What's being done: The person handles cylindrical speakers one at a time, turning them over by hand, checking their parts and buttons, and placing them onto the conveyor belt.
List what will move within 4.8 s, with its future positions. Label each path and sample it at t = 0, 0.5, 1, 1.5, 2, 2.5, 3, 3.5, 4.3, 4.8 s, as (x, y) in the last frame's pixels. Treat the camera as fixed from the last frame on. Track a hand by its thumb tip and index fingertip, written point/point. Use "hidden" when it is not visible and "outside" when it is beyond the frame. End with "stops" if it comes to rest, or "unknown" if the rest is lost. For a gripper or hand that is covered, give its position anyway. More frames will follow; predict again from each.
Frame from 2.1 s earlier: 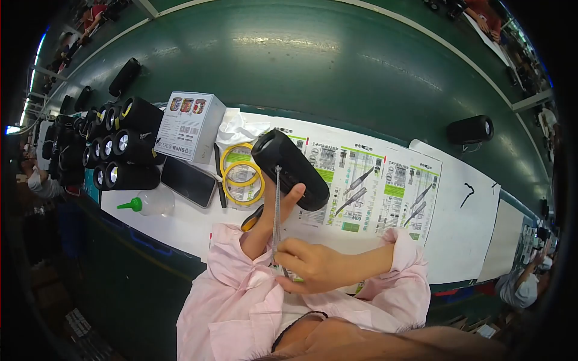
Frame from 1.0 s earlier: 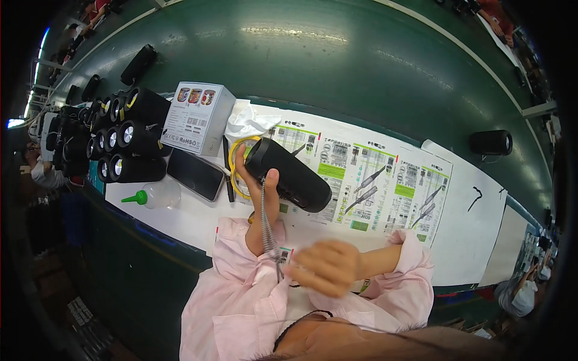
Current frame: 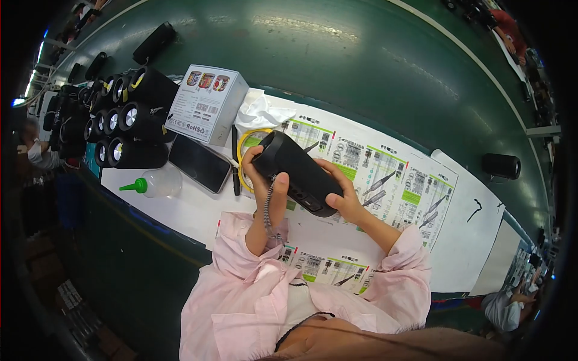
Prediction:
black cylindrical speaker with lanyard: (297, 173) (297, 174) (293, 178) (294, 181) (294, 180) (295, 180) (293, 181) (289, 184) (305, 179) (306, 178)
left hand: (285, 174)/(254, 145) (291, 177)/(255, 143) (281, 177)/(258, 149) (299, 184)/(263, 157) (307, 187)/(267, 157) (295, 181)/(265, 148) (282, 181)/(268, 147) (271, 189)/(267, 154) (299, 191)/(268, 132) (300, 183)/(275, 134)
right hand: (326, 198)/(315, 160) (327, 198)/(315, 161) (312, 214)/(313, 167) (313, 220)/(318, 171) (312, 220)/(318, 172) (312, 216)/(319, 170) (310, 216)/(315, 172) (307, 222)/(312, 177) (338, 190)/(317, 171) (340, 186)/(315, 175)

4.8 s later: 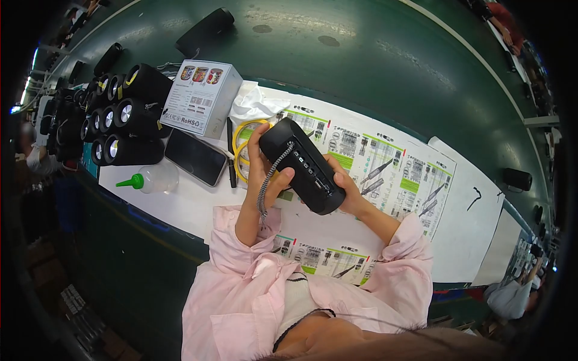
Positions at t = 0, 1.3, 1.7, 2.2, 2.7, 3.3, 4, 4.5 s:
black cylindrical speaker with lanyard: (302, 166) (312, 158) (332, 193) (303, 175) (314, 206) (347, 168) (378, 129) (419, 69)
left hand: (295, 170)/(269, 123) (254, 158)/(280, 130) (304, 157)/(340, 164) (266, 157)/(296, 140) (328, 231)/(311, 178) (324, 198)/(321, 159) (326, 191)/(328, 171) (334, 190)/(336, 179)
right hand: (336, 173)/(311, 164) (339, 185)/(351, 137) (332, 227)/(347, 196) (327, 234)/(314, 201) (314, 229)/(319, 173) (368, 145)/(334, 148) (409, 116)/(385, 111) (404, 73)/(437, 72)

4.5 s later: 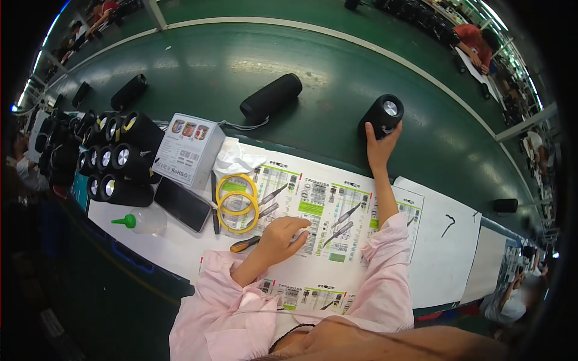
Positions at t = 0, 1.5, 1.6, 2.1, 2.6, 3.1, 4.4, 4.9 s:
black cylindrical speaker with lanyard: (381, 117) (437, 139) (440, 142) (406, 128) (399, 129) (399, 169) stops
black cylindrical speaker with lanyard: (271, 97) (271, 97) (271, 97) (271, 97) (271, 97) (323, 118) (337, 317) (262, 223)
left hand: (306, 234)/(307, 225) (306, 235)/(309, 229) (306, 235)/(309, 229) (306, 236)/(309, 229) (306, 238)/(309, 232) (304, 243)/(307, 237) (274, 219)/(277, 216) (289, 232)/(265, 189)
right hand: (367, 123)/(398, 117) (430, 137)/(400, 111) (435, 142)/(400, 113) (385, 126)/(410, 113) (390, 135)/(420, 125) (334, 133)/(318, 107) (428, 308)/(433, 233) (274, 224)/(283, 179)

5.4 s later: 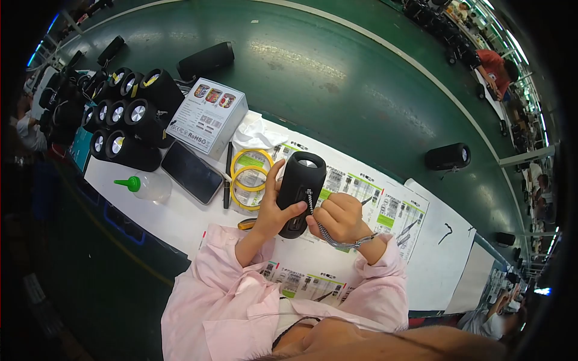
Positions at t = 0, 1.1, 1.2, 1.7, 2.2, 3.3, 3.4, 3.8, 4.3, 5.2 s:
black cylindrical speaker with lanyard: (299, 194) (267, 179) (267, 177) (274, 177) (276, 179) (279, 183) (283, 181) (289, 180) (310, 207) (294, 219)
left hand: (306, 205)/(282, 162) (269, 185)/(256, 156) (271, 188)/(257, 155) (272, 190)/(258, 155) (272, 191)/(259, 155) (220, 182)/(263, 155) (227, 178)/(269, 157) (293, 207)/(287, 169) (271, 178)/(310, 180) (261, 181)/(300, 177)
right hand: (309, 215)/(323, 219) (287, 215)/(294, 181) (288, 214)/(295, 179) (292, 209)/(295, 181) (293, 212)/(298, 180) (304, 215)/(317, 169) (306, 213)/(322, 168) (311, 210)/(332, 165) (311, 237)/(322, 221) (294, 235)/(293, 187)

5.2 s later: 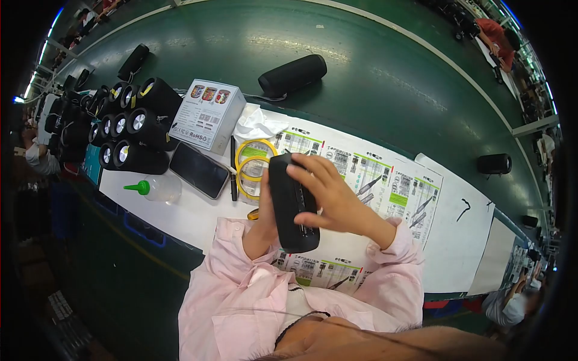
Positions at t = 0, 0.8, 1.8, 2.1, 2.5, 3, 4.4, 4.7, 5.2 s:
black cylindrical speaker with lanyard: (294, 203) (312, 181) (296, 213) (300, 196) (407, 95) (459, 129) stops
black cylindrical speaker with lanyard: (293, 75) (293, 75) (293, 75) (293, 75) (293, 75) (293, 75) (438, 238) (328, 184) (328, 182)
left hand: (262, 169)/(300, 162) (285, 177)/(307, 171) (307, 207)/(284, 187) (308, 218)/(283, 173) (317, 200)/(313, 175) (318, 202)/(317, 180) (306, 189)/(305, 171) (321, 210)/(308, 169) (323, 200)/(309, 169)
right hand: (297, 220)/(289, 171) (323, 160)/(309, 159) (304, 229)/(292, 185) (303, 218)/(300, 172) (399, 95)/(431, 96) (371, 105)/(382, 87) (438, 263)/(456, 183) (317, 203)/(348, 145) (328, 202)/(330, 192)

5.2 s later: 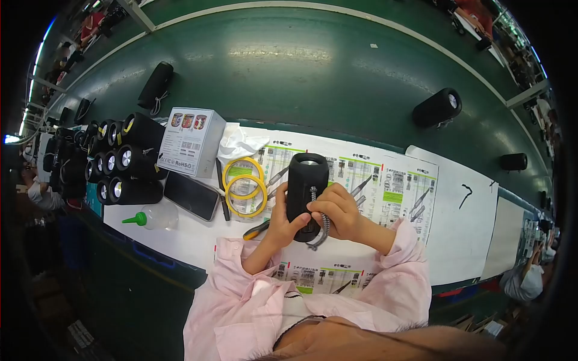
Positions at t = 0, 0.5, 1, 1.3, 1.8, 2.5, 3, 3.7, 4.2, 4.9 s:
black cylindrical speaker with lanyard: (307, 196) (292, 190) (288, 188) (285, 189) (288, 190) (283, 191) (289, 192) (323, 206) (307, 211) (284, 216)
left hand: (308, 212)/(292, 182) (293, 195)/(279, 173) (272, 194)/(275, 179) (272, 197)/(276, 179) (282, 205)/(275, 176) (279, 207)/(259, 179) (249, 205)/(257, 167) (283, 196)/(319, 193) (300, 227)/(276, 183) (308, 231)/(264, 212)
right hand: (311, 215)/(311, 206) (293, 278)/(277, 270) (312, 220)/(315, 196) (304, 210)/(298, 186) (300, 224)/(304, 180) (308, 218)/(301, 193) (319, 208)/(325, 161) (331, 241)/(335, 197) (326, 249)/(310, 216) (319, 226)/(321, 187)

